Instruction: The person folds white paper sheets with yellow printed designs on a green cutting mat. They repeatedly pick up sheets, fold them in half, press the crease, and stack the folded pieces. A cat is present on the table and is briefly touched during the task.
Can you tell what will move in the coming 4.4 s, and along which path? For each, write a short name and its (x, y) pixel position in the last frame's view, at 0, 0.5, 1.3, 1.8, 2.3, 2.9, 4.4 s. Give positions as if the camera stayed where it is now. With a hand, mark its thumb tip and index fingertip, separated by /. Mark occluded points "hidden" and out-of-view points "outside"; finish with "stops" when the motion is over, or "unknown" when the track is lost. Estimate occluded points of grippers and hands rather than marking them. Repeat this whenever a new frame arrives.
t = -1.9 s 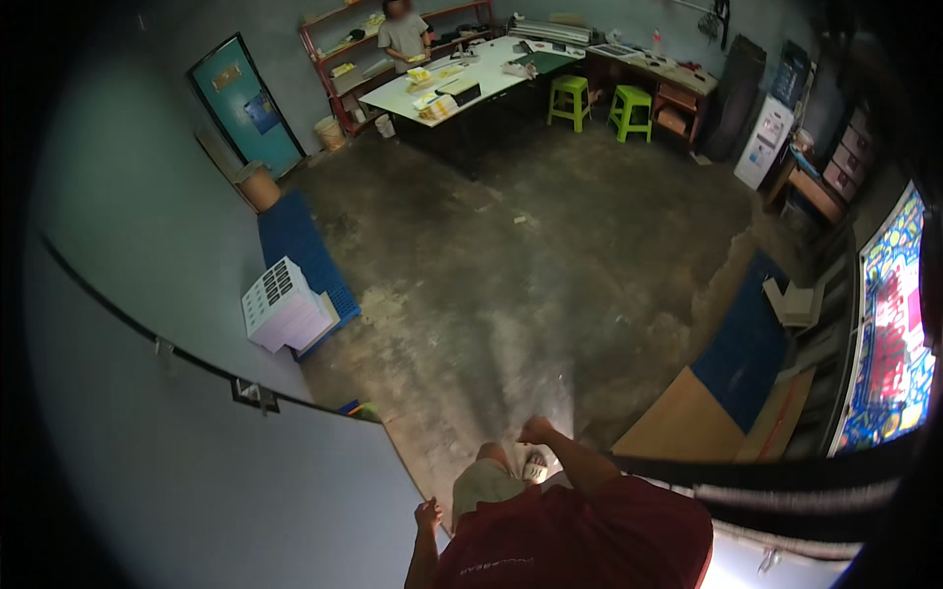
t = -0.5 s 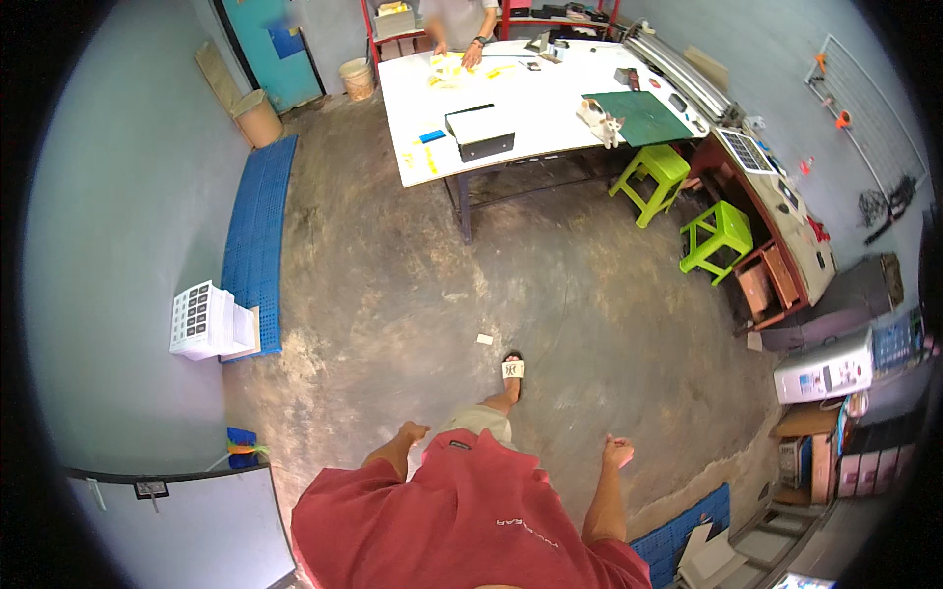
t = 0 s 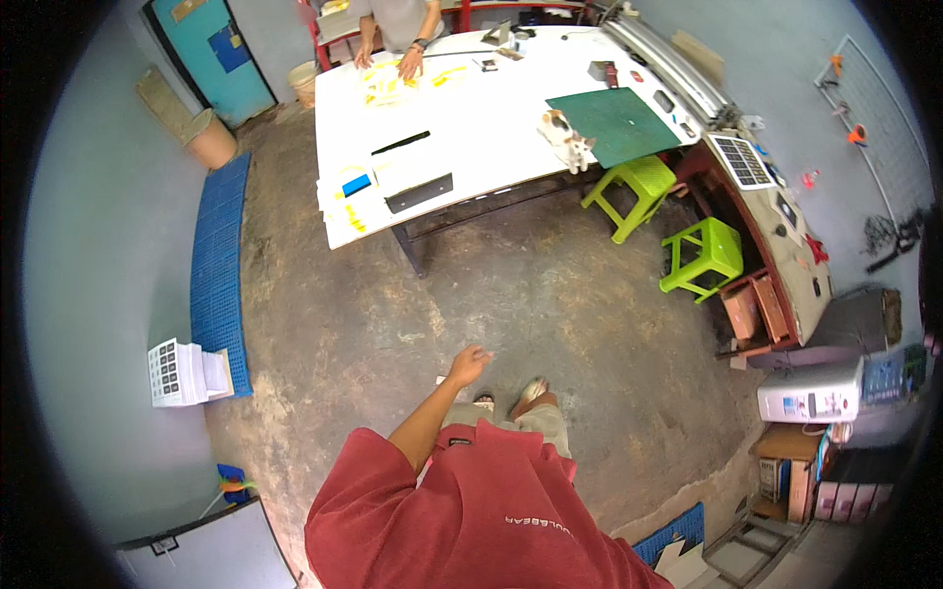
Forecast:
left hand: (488, 355)/(479, 347) (441, 362)/(434, 374) (499, 222)/(491, 233) (523, 276)/(516, 297) (520, 297)/(517, 314) (484, 308)/(480, 316) (337, 220)/(355, 228)
right hand: (548, 467)/(560, 474) (601, 327)/(590, 345) (619, 279)/(621, 294) (619, 224)/(614, 241) (608, 207)/(605, 208) (603, 232)/(602, 231) (357, 213)/(353, 196)

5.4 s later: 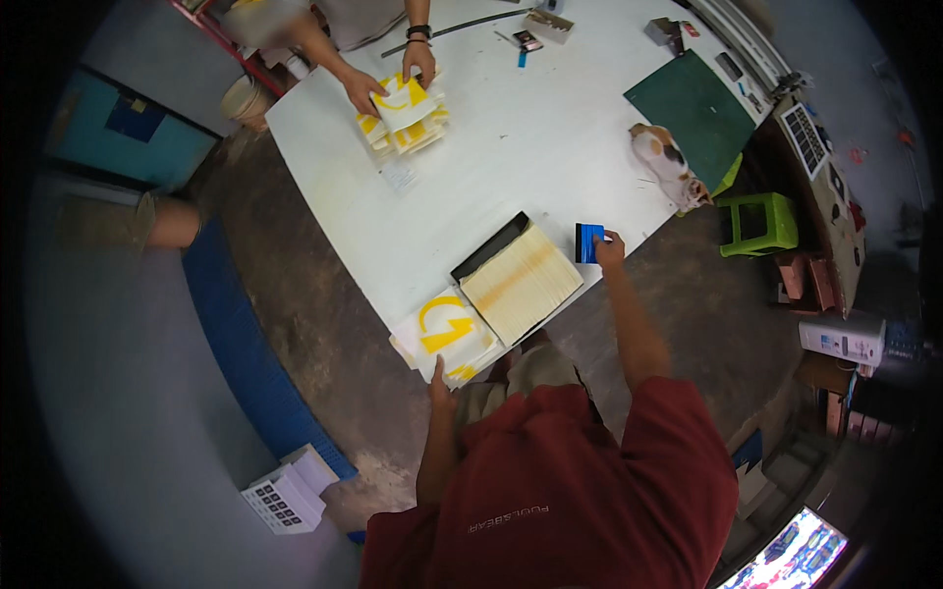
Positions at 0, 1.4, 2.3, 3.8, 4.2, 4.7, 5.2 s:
thick stack of yellow-printed sheets: (446, 336) (445, 346) (454, 373) (573, 423) (692, 415) (771, 331) (792, 240)
left hand: (440, 359)/(446, 356) (444, 324)/(440, 317) (456, 353)/(457, 354) (545, 399)/(536, 371) (658, 396)/(650, 374) (743, 328)/(733, 316) (765, 246)/(749, 244)
right hand: (591, 237)/(605, 233) (460, 358)/(483, 353) (488, 376)/(492, 365) (572, 406)/(566, 387) (673, 418)/(670, 398) (749, 357)/(735, 344) (776, 266)/(762, 261)

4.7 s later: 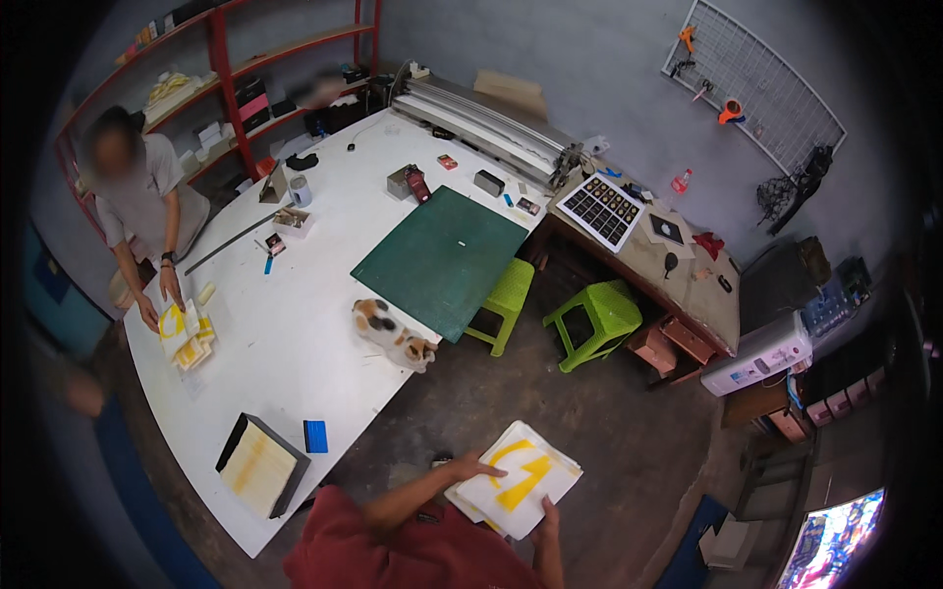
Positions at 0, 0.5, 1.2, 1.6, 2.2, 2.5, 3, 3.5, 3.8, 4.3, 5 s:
thick stack of yellow-printed sheets: (514, 479) (538, 375) (502, 270) (474, 253) (477, 254) (477, 239) (481, 238) (479, 241) (479, 241) (459, 268) (455, 268)
thin stack of yellow-printed sheets: hidden hidden hidden hidden hidden hidden hidden (491, 229) (489, 233) (511, 219) (609, 233)
left hand: (507, 476)/(505, 461) (534, 368)/(525, 370) (491, 261)/(488, 269) (465, 249)/(459, 258) (460, 248)/(454, 264) (452, 248)/(458, 259) (458, 242)/(462, 254) (457, 245)/(461, 256) (454, 247)/(459, 256) (435, 261)/(445, 267) (426, 257)/(436, 263)
right hand: (545, 496)/(534, 483) (568, 379)/(556, 378) (520, 263)/(514, 273) (498, 243)/(501, 251) (497, 215)/(497, 206) (474, 222)/(464, 212) (483, 226)/(476, 217) (497, 220)/(499, 209) (505, 220)/(515, 222) (534, 225)/(533, 228) (628, 231)/(635, 233)

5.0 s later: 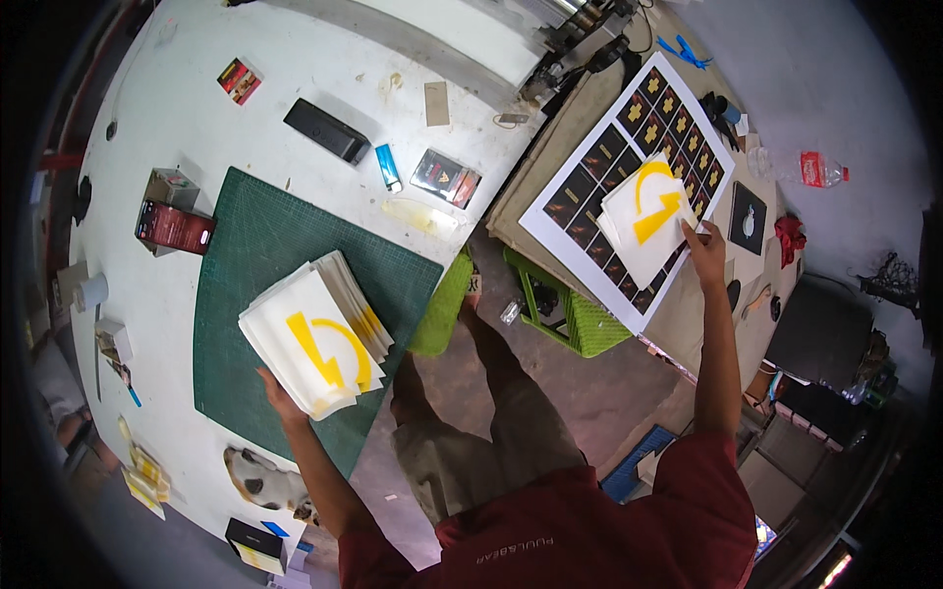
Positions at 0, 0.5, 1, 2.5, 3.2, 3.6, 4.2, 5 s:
thick stack of yellow-printed sheets: (315, 336) (308, 330) (305, 332) (340, 324) (336, 324) (333, 323) (357, 369) (351, 434)
black oval tool with strap: (734, 294) (734, 294) (726, 299) (637, 219) stops
left hand: (259, 367)/(282, 339) (263, 361)/(279, 339) (264, 360)/(281, 340) (307, 347)/(314, 324) (292, 347)/(311, 327) (288, 351)/(310, 328) (321, 388)/(342, 372) (313, 449)/(331, 428)
right hand: (686, 228)/(696, 225) (678, 299)/(700, 295) (710, 304)/(714, 317) (350, 298)/(388, 263) (345, 301)/(376, 280) (341, 310)/(376, 282) (351, 339)/(381, 326) (324, 402)/(338, 392)

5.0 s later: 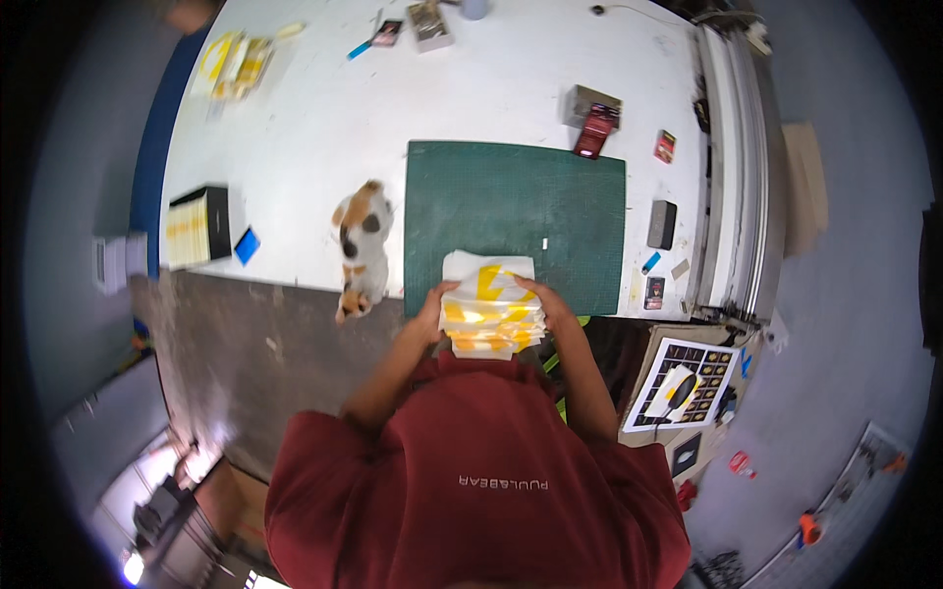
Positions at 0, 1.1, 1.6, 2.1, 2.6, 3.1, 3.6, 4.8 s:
thick stack of yellow-printed sheets: (491, 305) (498, 276) (502, 277) (503, 288) stops
left hand: (461, 279)/(479, 286) (466, 249)/(483, 262) (450, 231)/(464, 232) (458, 232)/(484, 237) (477, 286)/(460, 252) (452, 256)/(468, 244) (438, 252)/(462, 244) (443, 253)/(469, 248)
right hand: (520, 278)/(509, 281) (530, 253)/(514, 266) (535, 234)/(527, 228) (539, 233)/(514, 241) (526, 272)/(530, 246) (542, 245)/(519, 241) (554, 252)/(522, 253) (544, 291)/(544, 269)

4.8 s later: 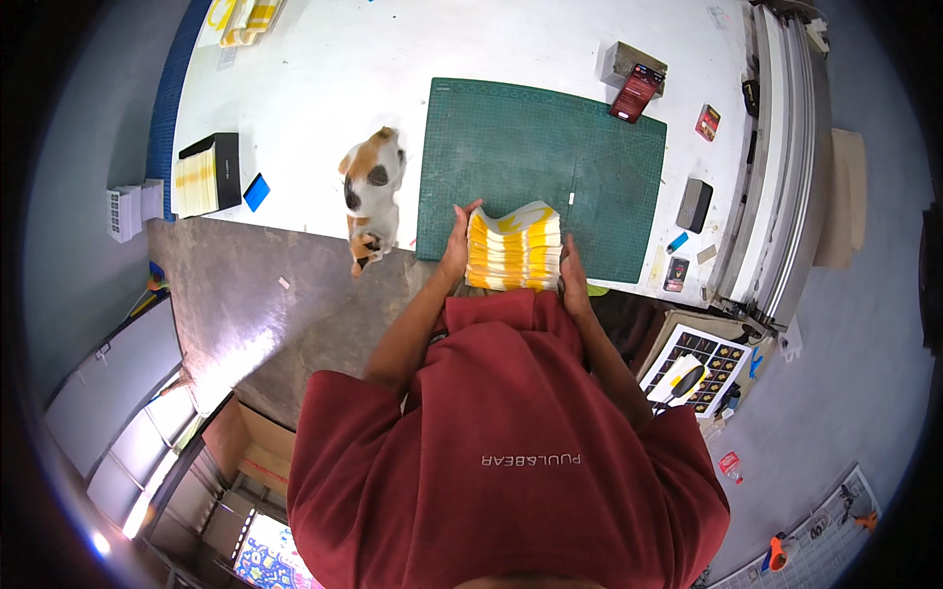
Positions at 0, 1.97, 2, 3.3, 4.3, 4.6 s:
thick stack of yellow-printed sheets: (513, 247) (513, 247) (513, 246) (517, 246) (533, 241) (520, 249)
single yellow-printed sheet: hidden hidden hidden (555, 149) (489, 147) (475, 131)
left hand: (455, 208)/(484, 203) (458, 202)/(484, 201) (459, 201)/(484, 201) (467, 202)/(488, 203) (500, 208)/(502, 208) (489, 215)/(492, 208)
right hand: (558, 257)/(562, 234) (544, 280)/(545, 277) (548, 278)/(549, 275) (569, 173)/(578, 161) (524, 152)/(515, 143) (515, 147)/(507, 132)

